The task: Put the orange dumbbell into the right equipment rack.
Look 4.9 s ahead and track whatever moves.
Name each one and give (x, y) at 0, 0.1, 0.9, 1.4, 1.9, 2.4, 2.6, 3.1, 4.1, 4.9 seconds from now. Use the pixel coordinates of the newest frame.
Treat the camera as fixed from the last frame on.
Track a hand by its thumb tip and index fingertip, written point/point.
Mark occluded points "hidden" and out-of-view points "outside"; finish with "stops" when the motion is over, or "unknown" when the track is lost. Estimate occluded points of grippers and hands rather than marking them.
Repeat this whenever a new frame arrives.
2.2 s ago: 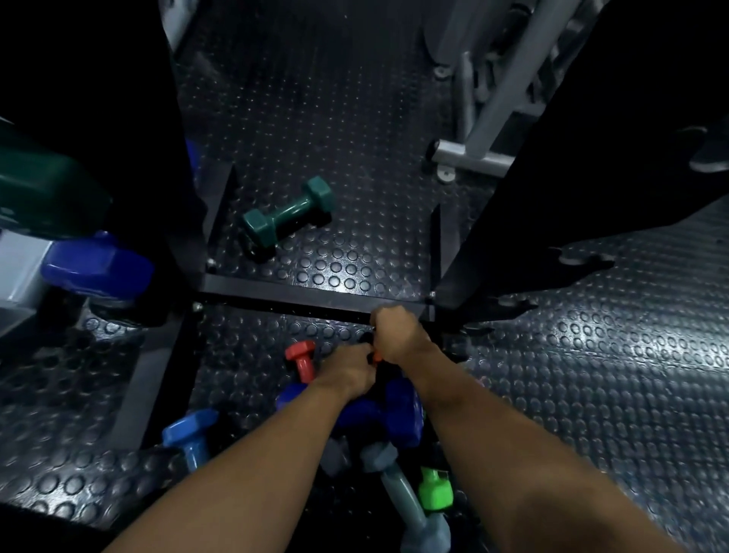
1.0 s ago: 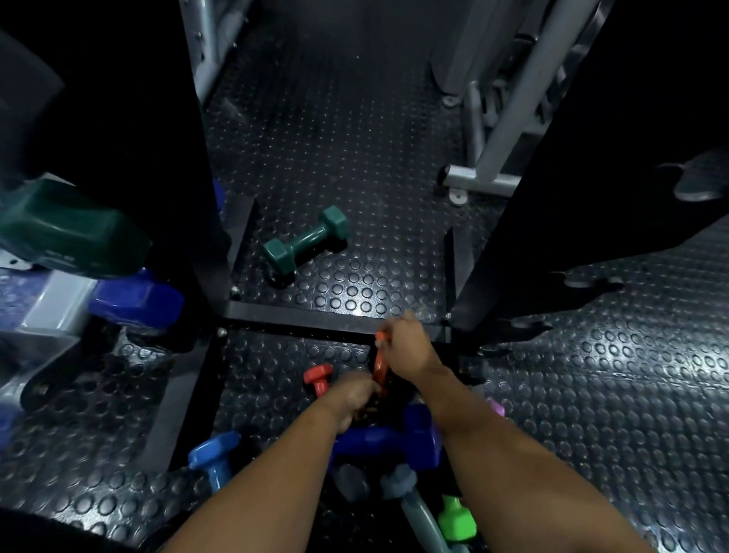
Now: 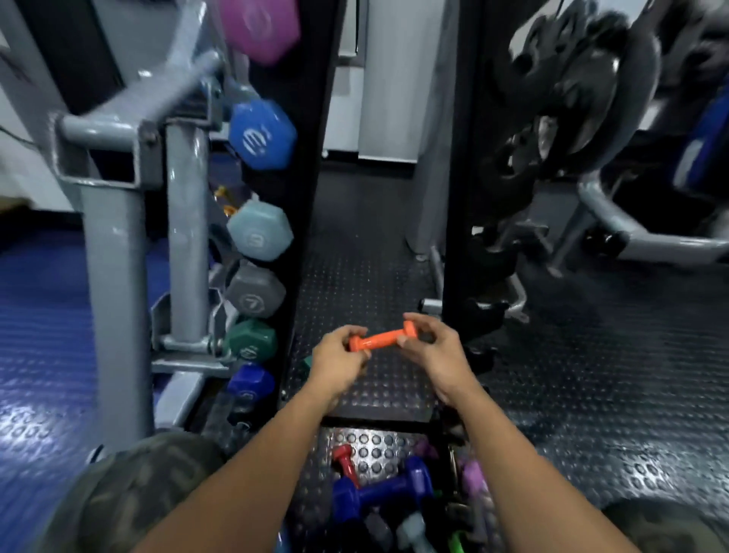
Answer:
orange dumbbell: (383, 339) (389, 320) outside outside outside outside outside outside outside outside
left hand: (366, 358)/(368, 335) (373, 334)/(371, 308) outside outside outside outside outside outside outside outside
right hand: (398, 342)/(400, 322) (406, 326)/(408, 303) outside outside outside outside outside outside outside outside

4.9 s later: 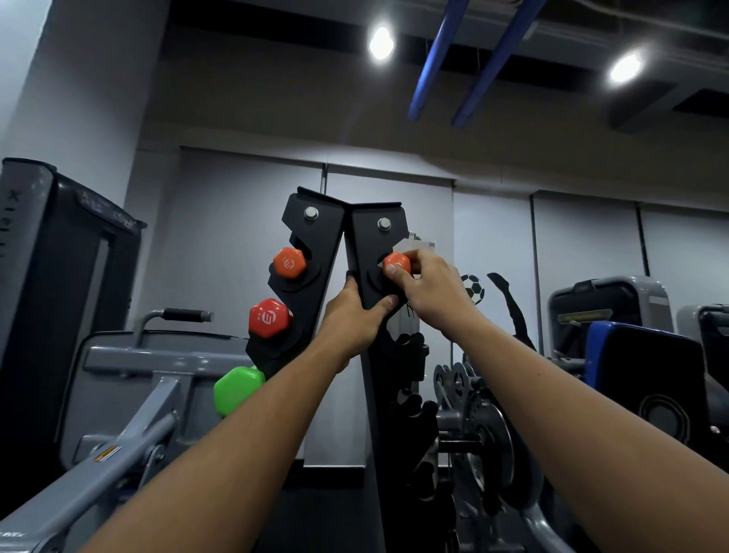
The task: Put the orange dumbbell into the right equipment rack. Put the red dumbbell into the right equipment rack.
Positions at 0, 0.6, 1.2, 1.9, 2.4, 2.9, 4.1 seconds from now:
left hand: (396, 293)/(374, 275) (399, 298)/(374, 278) (388, 311)/(367, 279) outside/(340, 476) outside outside outside
right hand: (389, 265)/(397, 263) (391, 270)/(405, 256) (411, 292)/(421, 253) outside/(387, 501) outside outside outside

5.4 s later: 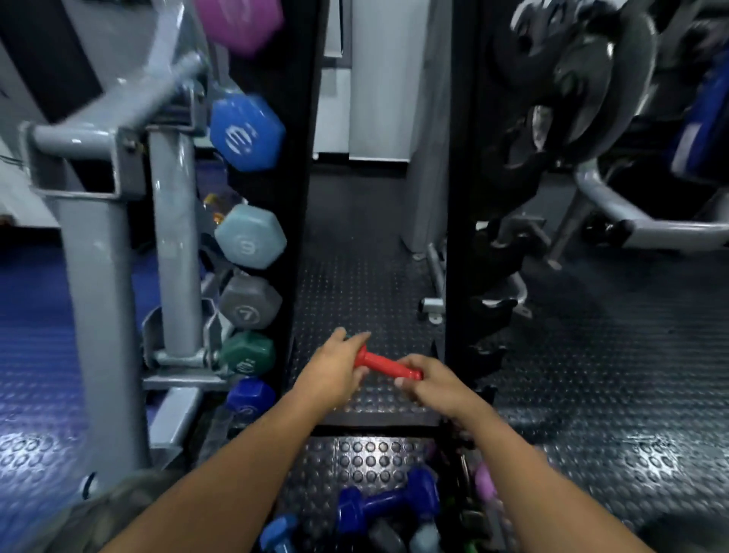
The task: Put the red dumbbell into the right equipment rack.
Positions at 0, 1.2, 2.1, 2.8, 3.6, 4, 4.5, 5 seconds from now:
red dumbbell: (387, 366) outside outside outside outside outside outside hidden
left hand: (366, 367)/(368, 328) outside outside outside outside outside (461, 67)/outside (420, 372)/(408, 314)
right hand: (398, 384)/(394, 376) outside outside outside outside outside (522, 57)/outside (467, 365)/(478, 329)

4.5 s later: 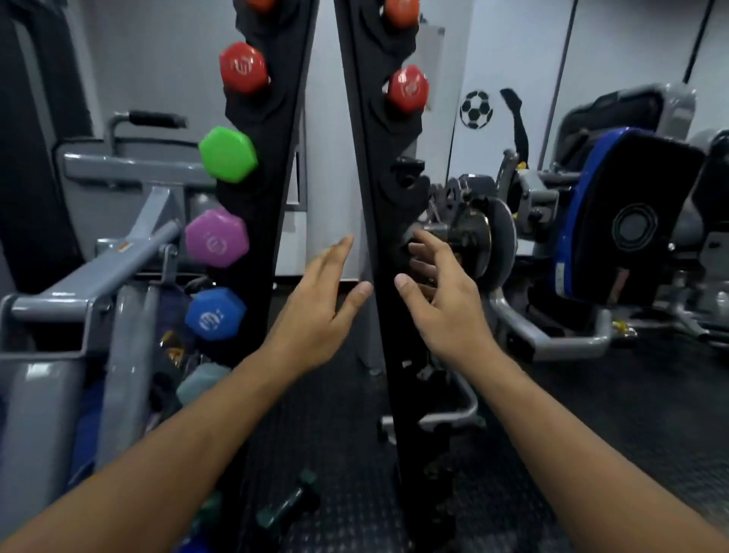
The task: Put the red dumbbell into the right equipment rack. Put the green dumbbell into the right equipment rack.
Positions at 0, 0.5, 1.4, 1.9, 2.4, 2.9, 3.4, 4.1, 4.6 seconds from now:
left hand: (365, 283)/(347, 233) (367, 516)/(353, 453) outside outside outside outside outside outside outside
right hand: (400, 278)/(416, 232) (408, 502)/(414, 462) outside outside outside outside outside outside outside

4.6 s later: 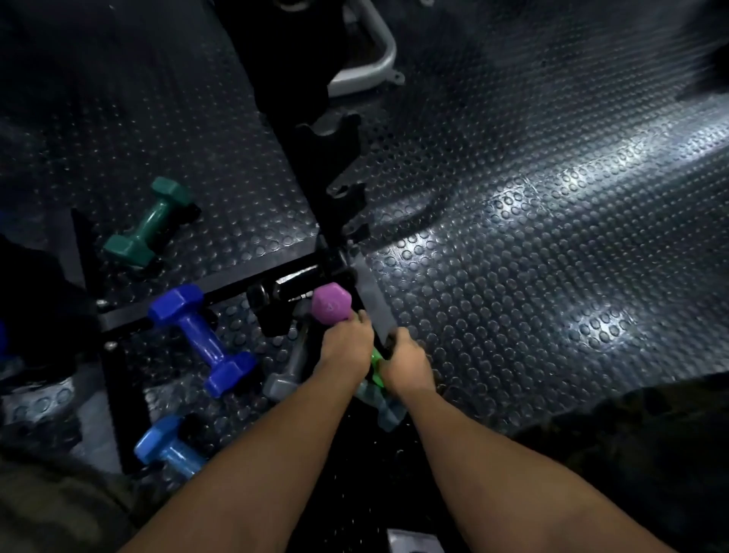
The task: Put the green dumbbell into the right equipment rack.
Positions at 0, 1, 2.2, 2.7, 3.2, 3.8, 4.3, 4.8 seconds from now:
left hand: (352, 333)/(359, 308) (345, 349)/(358, 314) (92, 70)/outside unknown
right hand: (383, 364)/(392, 343) (393, 369)/(393, 351) outside unknown

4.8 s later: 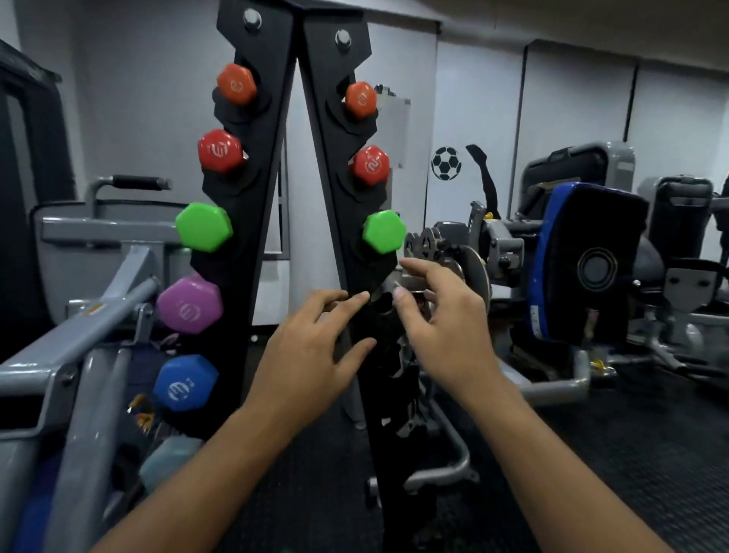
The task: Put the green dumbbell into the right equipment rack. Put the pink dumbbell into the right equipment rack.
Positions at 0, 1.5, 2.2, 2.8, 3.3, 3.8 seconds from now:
left hand: (371, 340)/(362, 291) outside outside outside outside outside
right hand: (402, 288)/(403, 260) outside outside outside outside outside

